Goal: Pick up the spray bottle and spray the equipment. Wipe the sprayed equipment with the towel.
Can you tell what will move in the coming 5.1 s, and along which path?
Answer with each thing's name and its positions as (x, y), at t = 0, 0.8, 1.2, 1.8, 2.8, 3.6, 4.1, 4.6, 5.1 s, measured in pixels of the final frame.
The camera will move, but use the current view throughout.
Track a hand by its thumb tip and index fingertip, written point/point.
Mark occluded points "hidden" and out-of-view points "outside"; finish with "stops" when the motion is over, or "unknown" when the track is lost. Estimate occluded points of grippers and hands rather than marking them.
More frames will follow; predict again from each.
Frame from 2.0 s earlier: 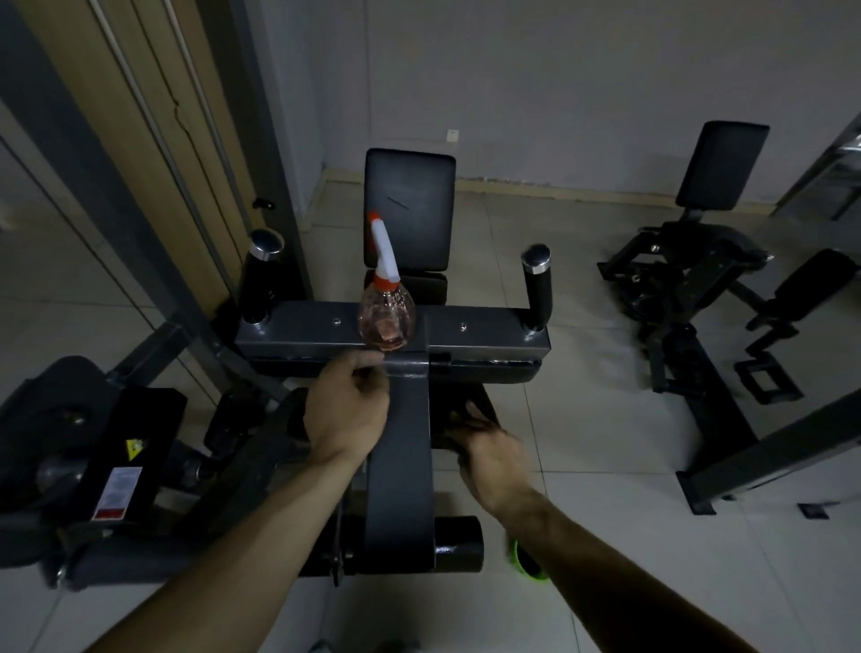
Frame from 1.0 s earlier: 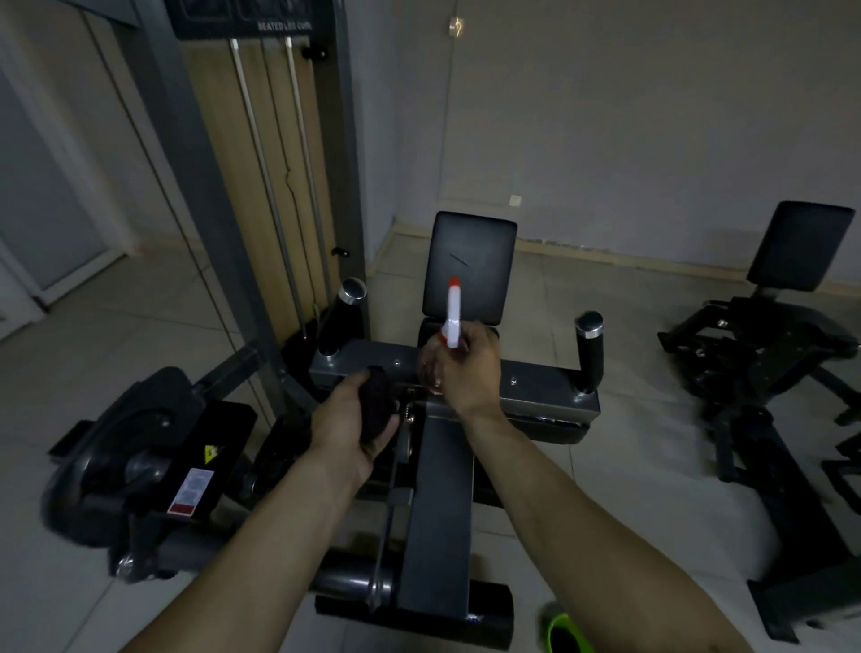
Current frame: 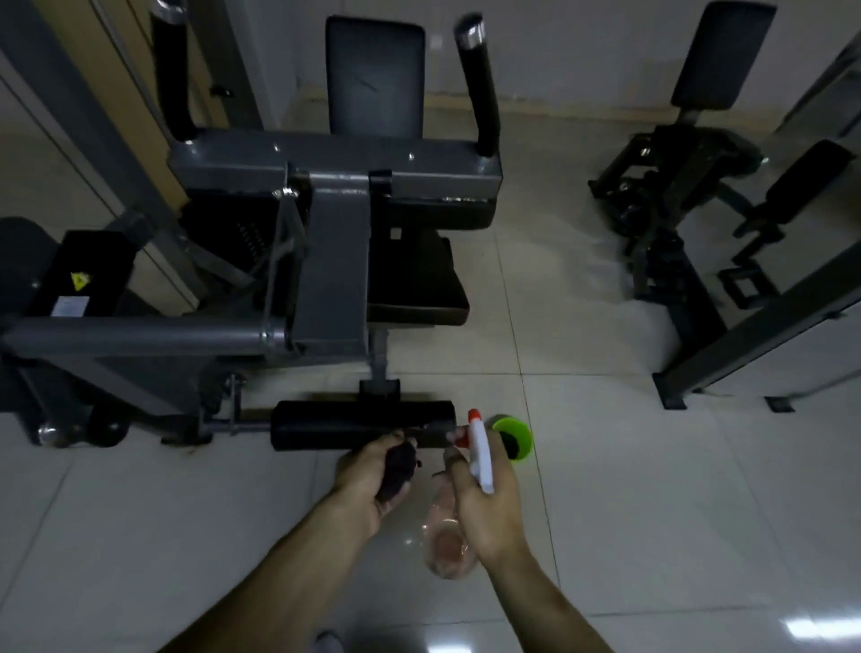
pink spray bottle with white and red nozzle: (457, 512) (420, 505) (426, 522) (360, 537) (335, 532) stops
small dark towel: (397, 467) (384, 464) (386, 455) (309, 489) (304, 519) (317, 433) (304, 437) (289, 439) (383, 434)
left hand: (401, 436)/(407, 439) (384, 450)/(389, 454) (385, 444)/(391, 445) (305, 477)/(310, 474) (299, 506)/(308, 505) (286, 460)/(295, 461) (277, 443)/(300, 440) (275, 447)/(293, 432) (327, 425)/(334, 442)
right hand: (450, 453)/(459, 437) (414, 474)/(421, 465) (426, 492)/(429, 489) (345, 513)/(349, 519) (320, 543)/(334, 497) (311, 441)/(317, 419) (311, 445)/(293, 433) (292, 444)/(281, 436) (384, 439)/(375, 430)

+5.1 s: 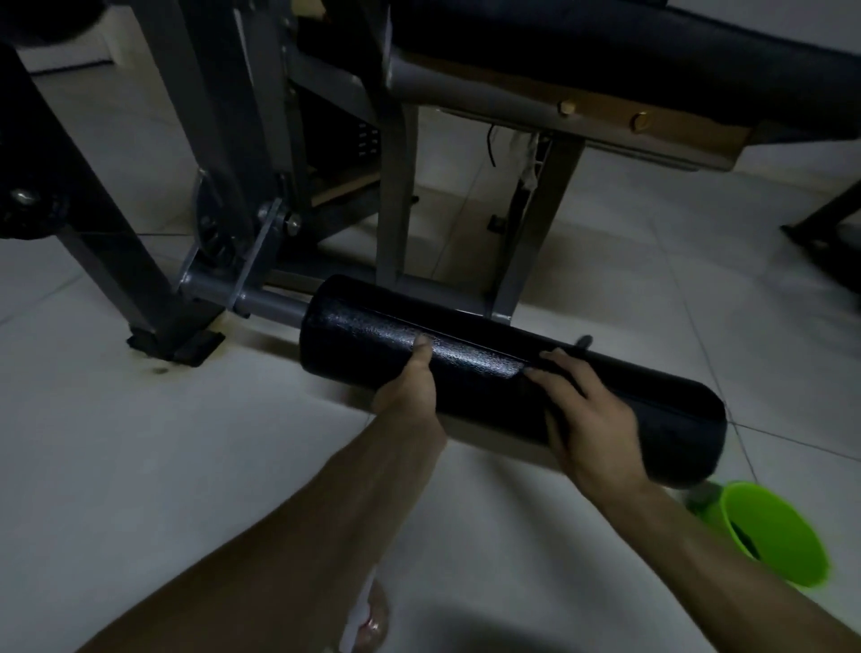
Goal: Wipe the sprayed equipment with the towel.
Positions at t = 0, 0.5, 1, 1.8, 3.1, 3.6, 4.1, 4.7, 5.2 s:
small dark towel: (554, 386) (648, 417) (591, 389) (582, 397) (429, 344) (411, 335) (432, 347) (474, 368) (626, 407)
black cylindrical roller pad: (511, 380) (502, 375) (495, 371) (495, 370) (507, 377) (497, 373) (501, 374) (493, 371) (485, 365)
left hand: (431, 328)/(422, 387) (522, 428)/(514, 342) (510, 429)/(531, 333) (477, 423)/(477, 320) (366, 382)/(337, 274) (332, 365)/(320, 283) (396, 393)/(386, 288) (438, 417)/(459, 321) (532, 453)/(558, 348)
right hand: (551, 400)/(535, 372) (657, 439)/(626, 402) (591, 420)/(571, 378) (568, 418)/(565, 378) (440, 358)/(420, 326) (434, 336)/(411, 313) (453, 357)/(424, 333) (484, 386)/(471, 355) (627, 432)/(615, 385)

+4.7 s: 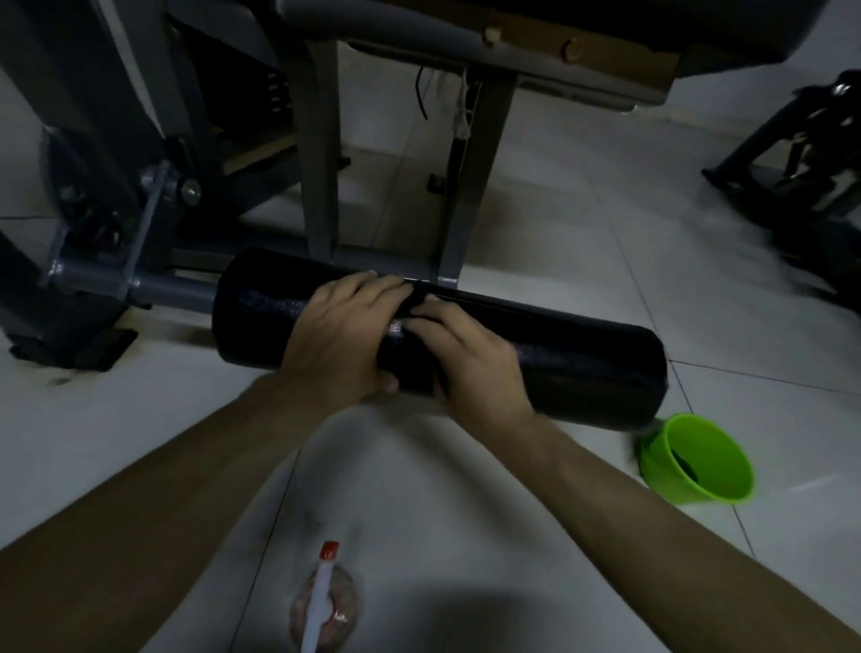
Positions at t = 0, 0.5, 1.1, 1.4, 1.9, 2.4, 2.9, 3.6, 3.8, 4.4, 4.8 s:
small dark towel: (418, 339) (577, 362) (541, 363) (609, 383) (357, 334) (341, 316) (383, 311) (368, 304) (212, 299) (554, 341) (559, 348)
black cylindrical roller pad: (440, 339) (429, 334) (426, 336) (433, 337) (443, 339) (454, 344) (444, 338) (455, 344) (458, 350) (443, 340) (440, 337)
left hand: (387, 395)/(399, 289) (488, 419)/(506, 308) (492, 398)/(511, 291) (407, 405)/(412, 294) (341, 383)/(331, 274) (279, 364)/(263, 255) (262, 351)/(223, 283) (269, 334)/(237, 270) (264, 343)/(243, 303) (431, 405)/(425, 300) (441, 388)/(433, 281)
right hand: (431, 357)/(414, 326) (579, 386)/(565, 340) (542, 381)/(529, 337) (621, 401)/(595, 359) (365, 350)/(345, 323) (350, 322)/(322, 299) (388, 317)/(357, 285) (380, 317)/(349, 287) (219, 297)/(207, 272) (563, 363)/(542, 316) (577, 371)/(546, 327)

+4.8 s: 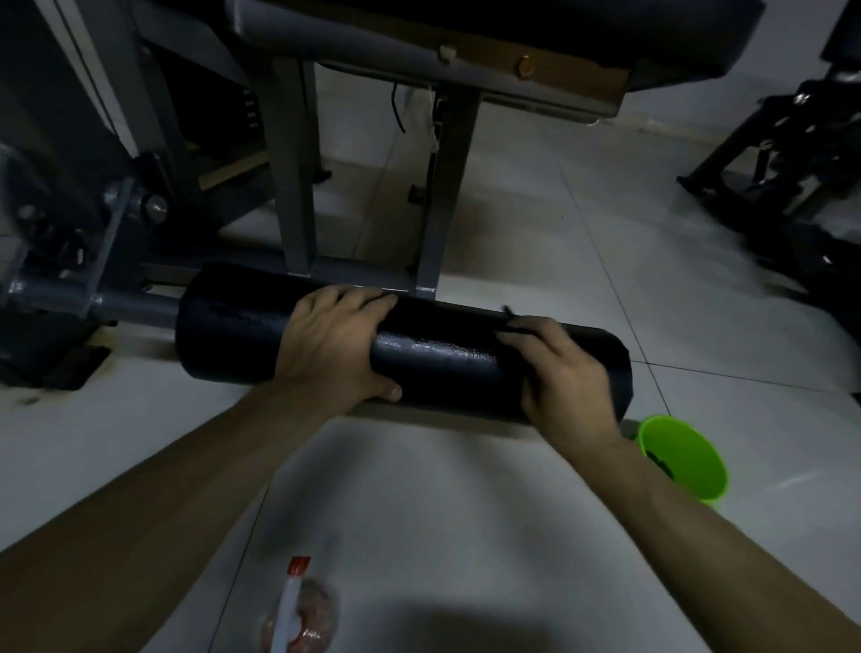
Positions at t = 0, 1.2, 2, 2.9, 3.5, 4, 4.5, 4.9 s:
small dark towel: (521, 354) (541, 359) (369, 325) (185, 318) (347, 337) (608, 372) (627, 374) (342, 438)
black cylindrical roller pad: (404, 346) (399, 346) (399, 348) (409, 355) (407, 351) (399, 349) (396, 346) (410, 374)
left hand: (405, 397)/(395, 291) (331, 404)/(312, 292) (246, 365)/(193, 292) (235, 347)/(207, 306) (340, 381)/(317, 294) (451, 422)/(462, 319) (448, 410)/(461, 313) (346, 380)/(378, 388)
right hand: (539, 376)/(507, 334) (549, 381)/(520, 338) (380, 337)/(353, 303) (188, 316)/(176, 297) (353, 347)/(342, 319) (614, 398)/(594, 349) (639, 399)/(614, 353) (329, 456)/(343, 363)

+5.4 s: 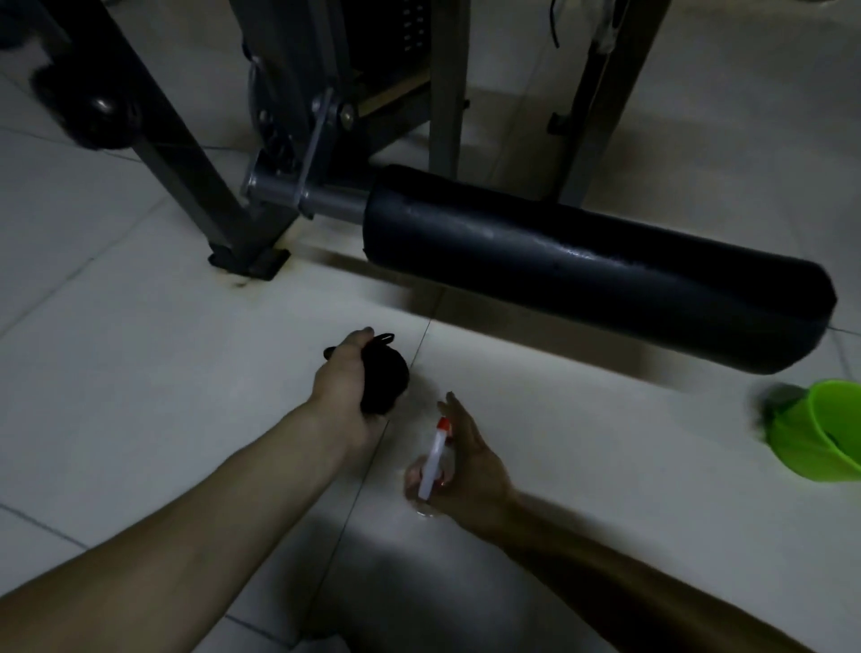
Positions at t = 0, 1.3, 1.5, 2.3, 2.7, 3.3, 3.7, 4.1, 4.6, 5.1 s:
pink spray bottle with white and red nozzle: (430, 475) (703, 523) (722, 535) (697, 520) stops
small dark towel: (381, 374) (634, 387) (687, 417) (791, 284) (607, 259) (383, 224) (456, 221) (501, 231) (515, 235) (795, 307)
black cylindrical roller pad: (596, 269) (596, 269) (596, 269) (596, 269) (574, 255) (565, 245) (553, 247) (558, 238) (569, 247) (565, 248)
left hand: (375, 332)/(384, 351) (679, 338)/(651, 361) (735, 372)/(697, 388) (691, 305)/(657, 260) (424, 262)/(382, 202) (390, 253)/(366, 214) (390, 248)/(368, 206) (421, 229)/(389, 168) (504, 286)/(498, 199) (595, 339)/(625, 228)
right hand: (408, 487)/(441, 403) (708, 499)/(753, 481) (734, 532)/(787, 510) (773, 297)/(801, 241) (611, 286)/(598, 226) (400, 228)/(378, 211) (469, 235)/(438, 210) (519, 249)/(484, 222) (528, 251)/(507, 212) (793, 343)/(785, 275)

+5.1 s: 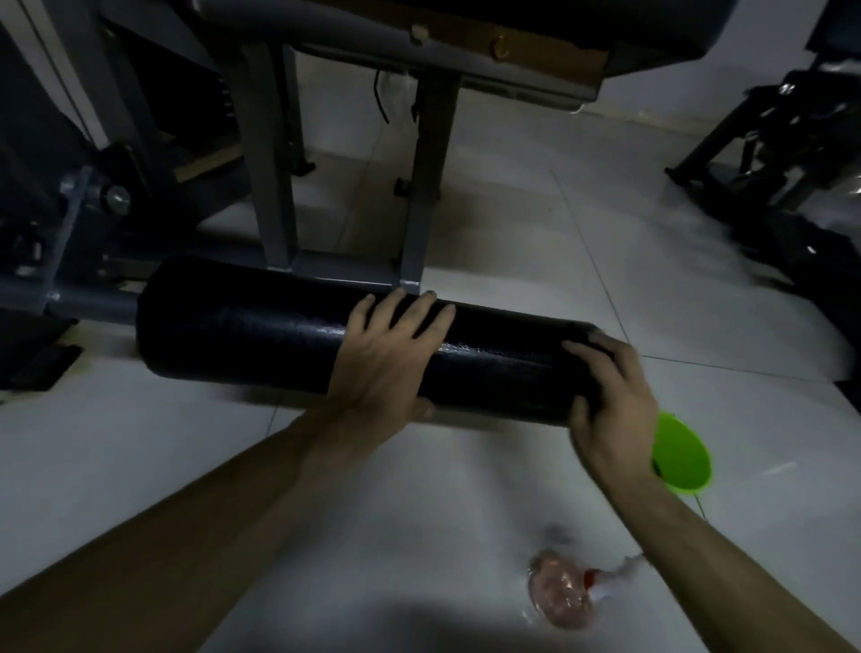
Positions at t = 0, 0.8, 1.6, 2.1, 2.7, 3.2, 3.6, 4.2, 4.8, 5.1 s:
small dark towel: (585, 374) (417, 350) (416, 337) (104, 311) (321, 316) (145, 299) (464, 324) (330, 336) (481, 342) (623, 362)
black cylindrical roller pad: (377, 342) (370, 342) (398, 347) (391, 359) (394, 342) (402, 351) (394, 342) (392, 347) (372, 345) (382, 347)
left hand: (428, 426)/(438, 311) (428, 392)/(408, 279) (217, 373)/(148, 275) (168, 343)/(145, 308) (166, 326)/(142, 289) (162, 345)/(138, 313) (289, 350)/(260, 265) (330, 376)/(318, 281) (476, 406)/(466, 316) (503, 415)/(475, 317)
right hand: (589, 408)/(573, 346) (415, 366)/(411, 326) (440, 365)/(398, 313) (129, 331)/(96, 291) (331, 352)/(298, 301) (154, 309)/(114, 284) (465, 345)/(442, 317) (352, 367)/(332, 335) (472, 358)/(471, 323) (613, 375)/(600, 338)

